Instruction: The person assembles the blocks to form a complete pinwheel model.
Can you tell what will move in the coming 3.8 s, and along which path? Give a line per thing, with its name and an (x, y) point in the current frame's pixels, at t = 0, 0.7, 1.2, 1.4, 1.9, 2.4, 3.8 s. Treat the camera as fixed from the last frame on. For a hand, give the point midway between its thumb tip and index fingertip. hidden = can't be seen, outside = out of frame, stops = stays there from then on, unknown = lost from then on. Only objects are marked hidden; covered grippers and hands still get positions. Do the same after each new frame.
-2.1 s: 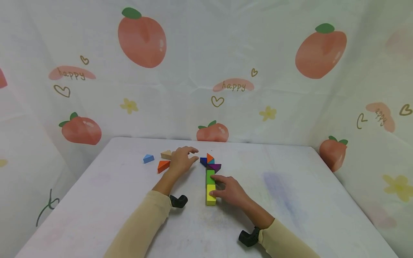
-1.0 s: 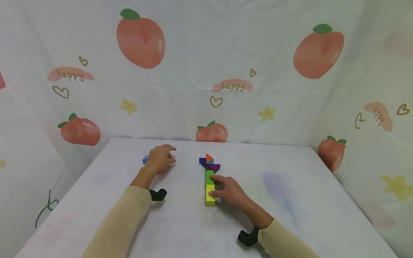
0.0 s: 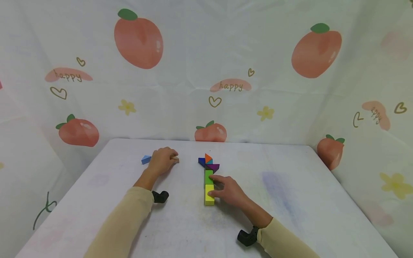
natural wood triangle block: (175, 158) (184, 158) (191, 164) (193, 166) (196, 165) (197, 163) (198, 162)
left hand: (175, 159) (182, 158) (191, 163) (192, 165) (195, 163) (196, 161) (198, 161)

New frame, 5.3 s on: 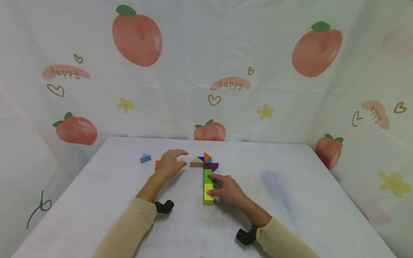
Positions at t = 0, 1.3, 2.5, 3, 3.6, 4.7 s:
orange triangle block: (157, 164) (161, 163) (164, 165) (173, 166) (182, 172) (194, 176)
left hand: (185, 159) (160, 162) (159, 165) (169, 167) (180, 172) (193, 177)

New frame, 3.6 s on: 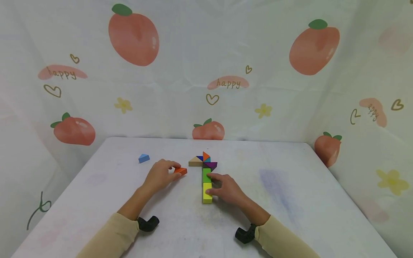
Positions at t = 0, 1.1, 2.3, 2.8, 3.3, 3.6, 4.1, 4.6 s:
orange triangle block: (181, 171) (192, 175) (192, 178) (193, 176) (196, 173) (197, 172) stops
left hand: (179, 172) (191, 177) (189, 179) (192, 180) (196, 177) (196, 175) (199, 172) (199, 171)

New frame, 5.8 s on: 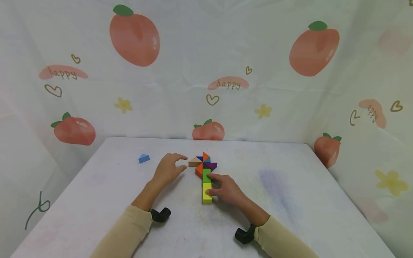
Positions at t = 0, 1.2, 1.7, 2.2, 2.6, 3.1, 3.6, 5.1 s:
light blue triangle block: (144, 158) (144, 158) (145, 158) (145, 158) (147, 157) (155, 154) (164, 152) (185, 168)
left hand: (184, 164) (151, 155) (144, 159) (143, 158) (144, 157) (152, 155) (163, 154) (184, 170)

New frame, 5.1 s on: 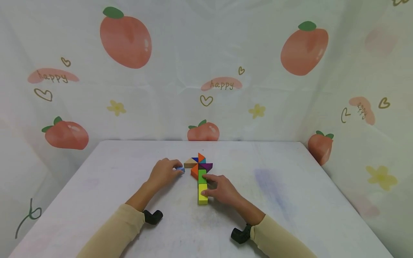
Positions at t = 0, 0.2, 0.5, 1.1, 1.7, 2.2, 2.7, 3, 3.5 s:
light blue triangle block: (180, 169) (180, 171) (180, 171) (181, 172) (188, 169) (191, 167) (191, 167) (192, 168) hidden
left hand: (179, 171) (179, 172) (177, 172) (177, 173) (184, 172) (187, 171) stops

